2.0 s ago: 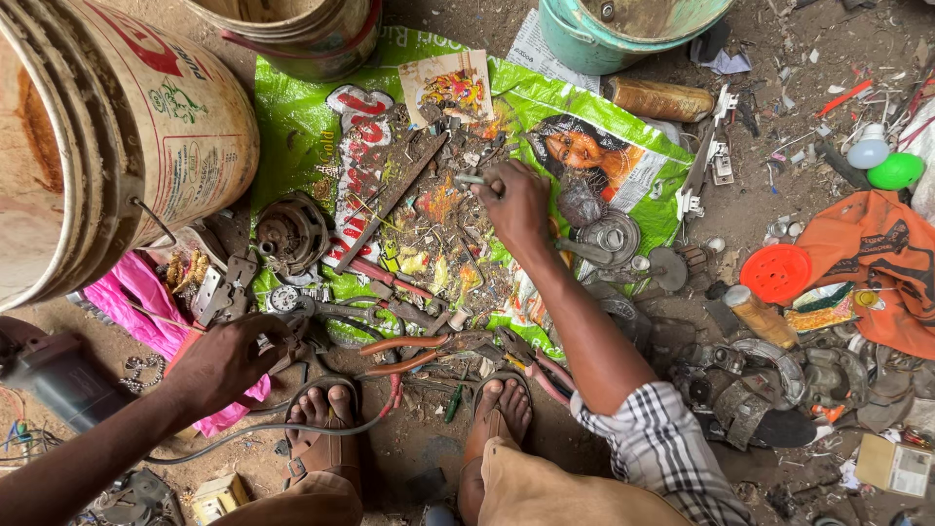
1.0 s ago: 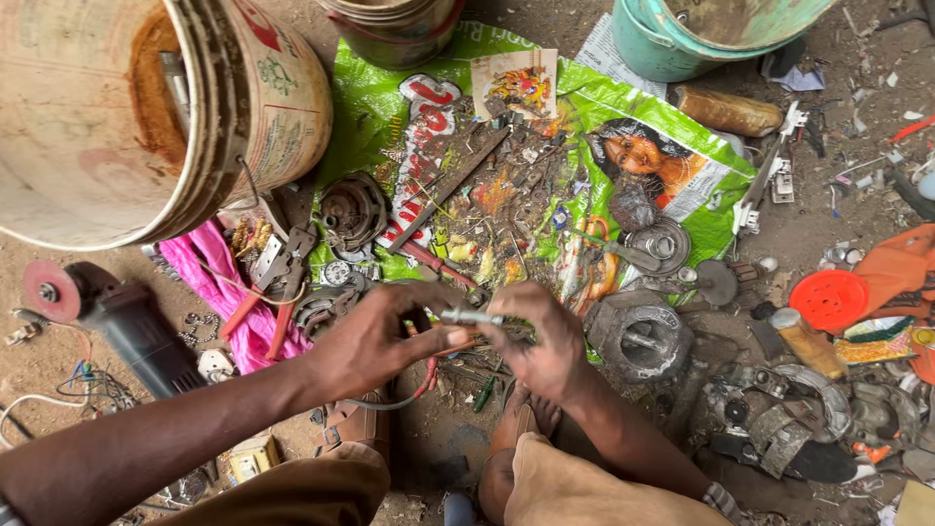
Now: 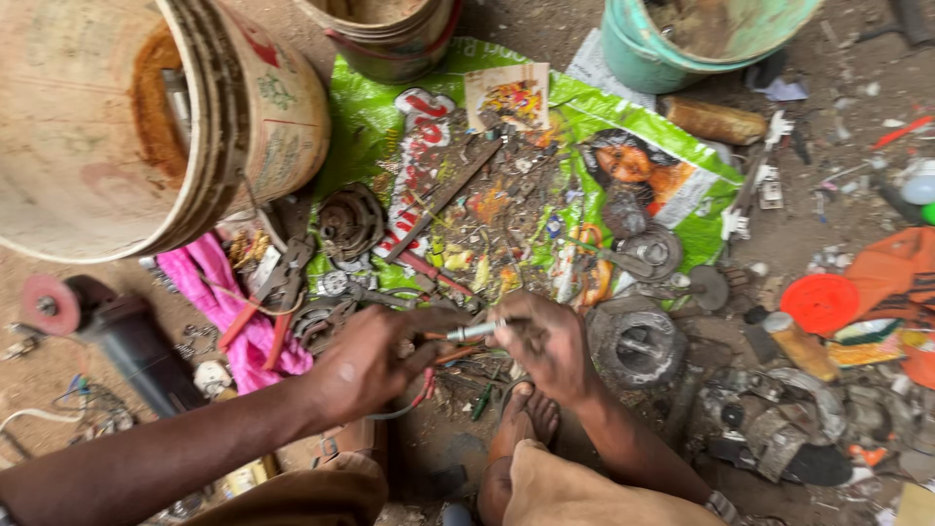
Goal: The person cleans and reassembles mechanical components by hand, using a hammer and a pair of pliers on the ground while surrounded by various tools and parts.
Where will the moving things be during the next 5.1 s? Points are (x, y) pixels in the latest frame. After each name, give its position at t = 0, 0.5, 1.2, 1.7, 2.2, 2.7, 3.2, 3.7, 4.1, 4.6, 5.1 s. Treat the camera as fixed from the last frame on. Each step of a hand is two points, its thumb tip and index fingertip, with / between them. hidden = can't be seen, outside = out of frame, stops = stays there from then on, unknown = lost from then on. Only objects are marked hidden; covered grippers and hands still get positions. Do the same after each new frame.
short silver metal rod: (475, 332) (710, 8) hidden hidden hidden hidden hidden hidden hidden hidden hidden
small metal and brass terminal piece: hidden hidden hidden hidden hidden hidden (516, 211) (476, 309) (509, 304) (493, 321) (500, 314)
left hand: (443, 354)/(467, 319) (368, 305)/(371, 291) (366, 312)/(371, 299) (370, 311)/(375, 298) (371, 306)/(376, 295) (375, 297)/(378, 291) (406, 296)/(411, 292) (461, 314)/(465, 320) (453, 327)/(450, 325) (450, 334)/(467, 299) (350, 281)/(364, 277)
right hand: (497, 325)/(490, 323) (587, 138)/(585, 136) (523, 167)/(528, 150) (535, 166)/(538, 163) (520, 166)/(513, 157) (507, 166)/(507, 158) (514, 217)/(514, 225) (487, 315)/(486, 312) (521, 307)/(514, 302) (503, 318)/(499, 305) (522, 312)/(518, 306)

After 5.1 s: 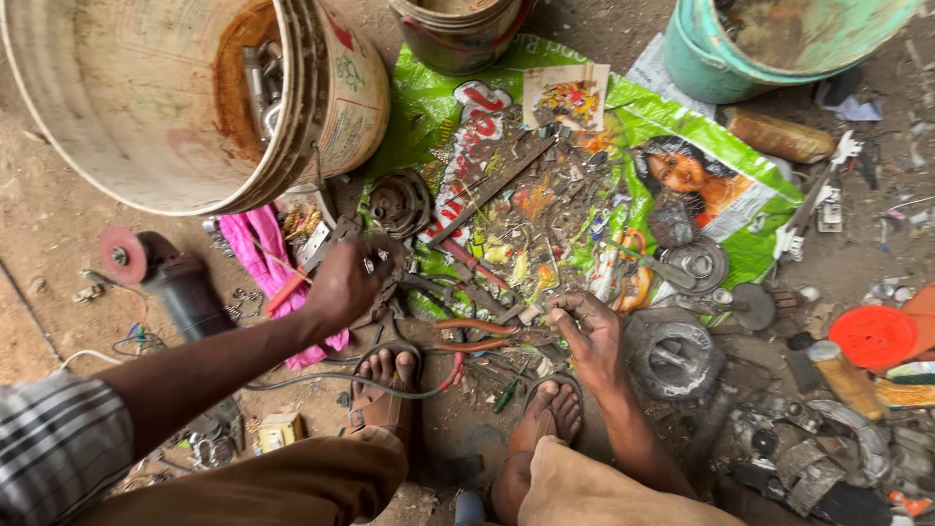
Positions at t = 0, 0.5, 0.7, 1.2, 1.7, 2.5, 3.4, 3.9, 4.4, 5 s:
small metal and brass terminal piece: (535, 313) (529, 317) (531, 316) (529, 319) (529, 320) (481, 310) (482, 327) hidden hidden hidden
left hand: (393, 265)/(406, 263) (379, 197)/(379, 196) (376, 199)/(380, 195) (386, 200)/(384, 200) (381, 206)/(379, 203) (468, 312)/(477, 300) (478, 332)/(458, 329) (440, 309)/(446, 302) (422, 298)/(431, 280) (458, 223)/(475, 212)
right hand: (558, 313)/(554, 307) (544, 319)/(541, 314) (541, 319)/(539, 315) (536, 324)/(533, 317) (536, 323)/(533, 318) (490, 317)/(488, 313) (492, 332)/(492, 331) (627, 202)/(631, 190) (691, 228)/(595, 189) (542, 272)/(523, 287)

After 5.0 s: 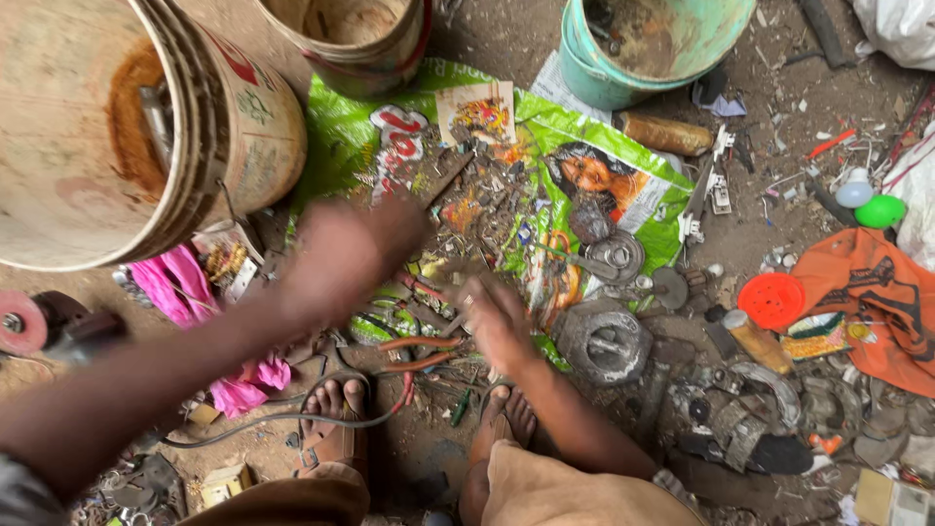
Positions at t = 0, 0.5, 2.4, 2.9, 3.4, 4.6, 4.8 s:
left hand: (391, 247)/(406, 234) (296, 15)/outside unknown
right hand: (476, 283)/(463, 300) (530, 187)/(514, 171) (727, 425)/(768, 421) (577, 251)/(572, 238) (483, 166)/(486, 154) (482, 152)/(479, 138) (465, 158)/(462, 144)

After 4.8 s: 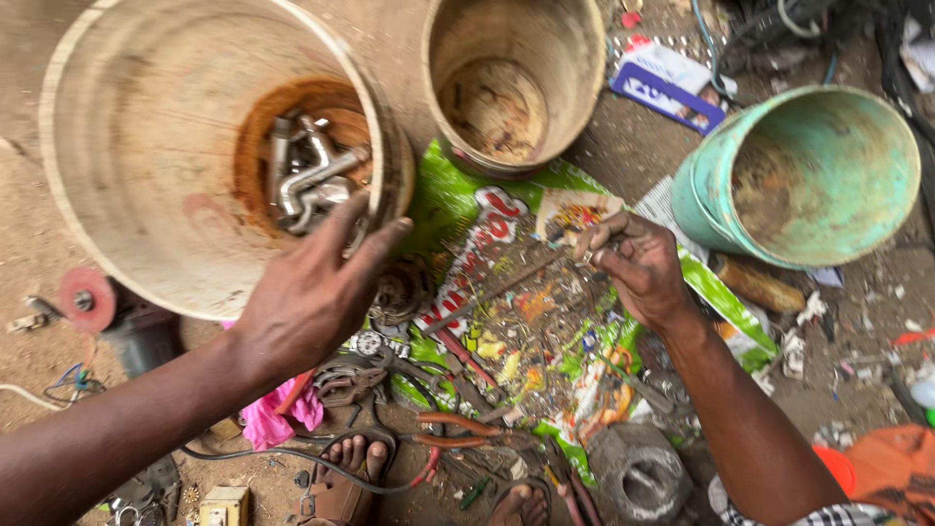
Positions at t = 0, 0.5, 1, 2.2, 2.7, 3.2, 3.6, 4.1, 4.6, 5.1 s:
small metal screw connector: hidden hidden hidden (579, 231) (504, 333) hidden hidden hidden hidden hidden
left hand: (367, 276)/(391, 213) (350, 308)/(383, 264) (368, 290)/(388, 249) (373, 284)/(393, 245) (497, 332)/(518, 354) (466, 366)/(493, 354) (478, 385)/(504, 365) (405, 362)/(382, 373) (382, 348)/(385, 334) (405, 390)/(412, 376)
right hand: (597, 255)/(599, 242) (457, 194)/(453, 181) (587, 201)/(585, 192) (581, 237)/(579, 219) (536, 387)/(519, 315) (583, 374)/(575, 314) (576, 379)/(576, 346) (721, 425)/(721, 411) outside outside

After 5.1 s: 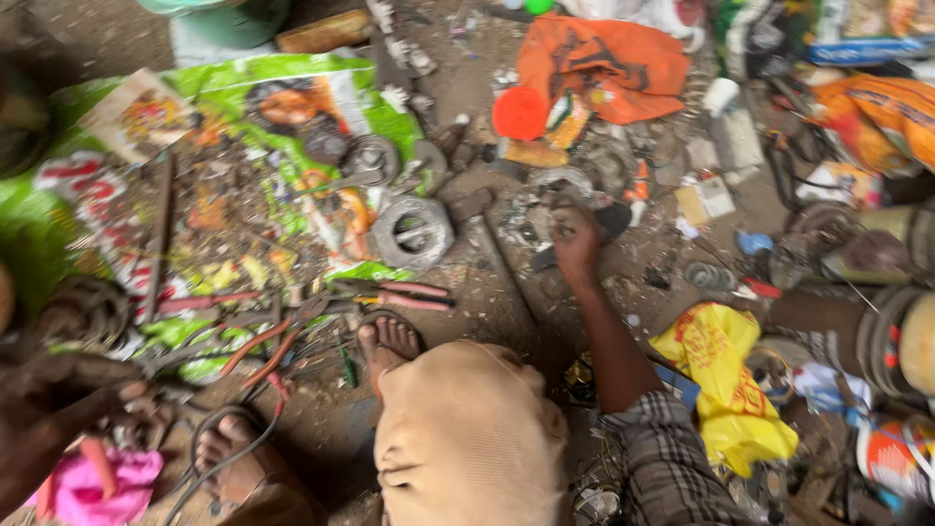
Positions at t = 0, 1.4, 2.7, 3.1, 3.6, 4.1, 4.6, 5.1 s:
green-handled screwdriver: (348, 367) hidden (311, 289) (325, 365) (339, 368) (333, 356) (313, 328) (282, 371)
small metal screw connector: hidden hidden (206, 395) (154, 435) (132, 458) (148, 450) (179, 420) (177, 424)
left hand: (123, 391)/(130, 376) (201, 403)/(206, 393) (191, 414)/(195, 393) (139, 456)/(145, 433) (125, 480)/(110, 471) (136, 485)/(133, 446) (170, 450)/(166, 410) (179, 452)/(182, 420)
right hand: (556, 228)/(558, 212) (352, 305)/(349, 292) (324, 307)/(300, 281) (333, 387)/(271, 367) (345, 379)/(297, 359) (335, 372)/(295, 350) (307, 358)/(292, 322) (289, 393)/(234, 371)

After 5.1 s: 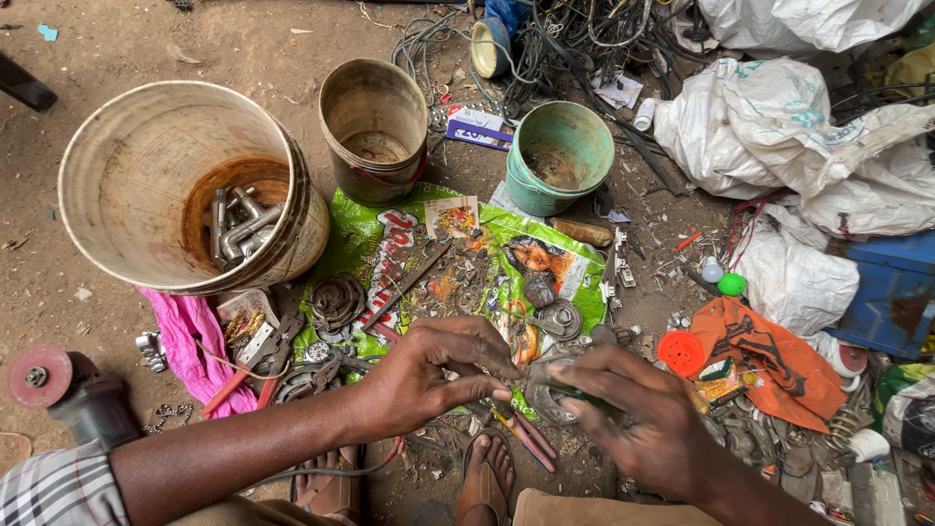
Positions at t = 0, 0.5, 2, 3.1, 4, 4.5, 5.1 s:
green-handled screwdriver: (581, 393) (570, 402) (564, 392) (571, 405) (554, 401) (585, 344) (548, 362)
small metal screw connector: (513, 383) (507, 379) (517, 379) (517, 390) (511, 389) (488, 337) (518, 359)
left hand: (502, 397)/(516, 383) (493, 393)/(507, 373) (502, 393)/(509, 373) (506, 412)/(514, 380) (496, 399)/(505, 379) (480, 340)/(490, 333) (511, 359)/(523, 354)
right hand: (570, 409)/(561, 376) (585, 423)/(586, 399) (600, 427)/(561, 377) (582, 424)/(563, 395) (576, 426)/(557, 390) (557, 355)/(559, 339) (522, 377)/(531, 350)

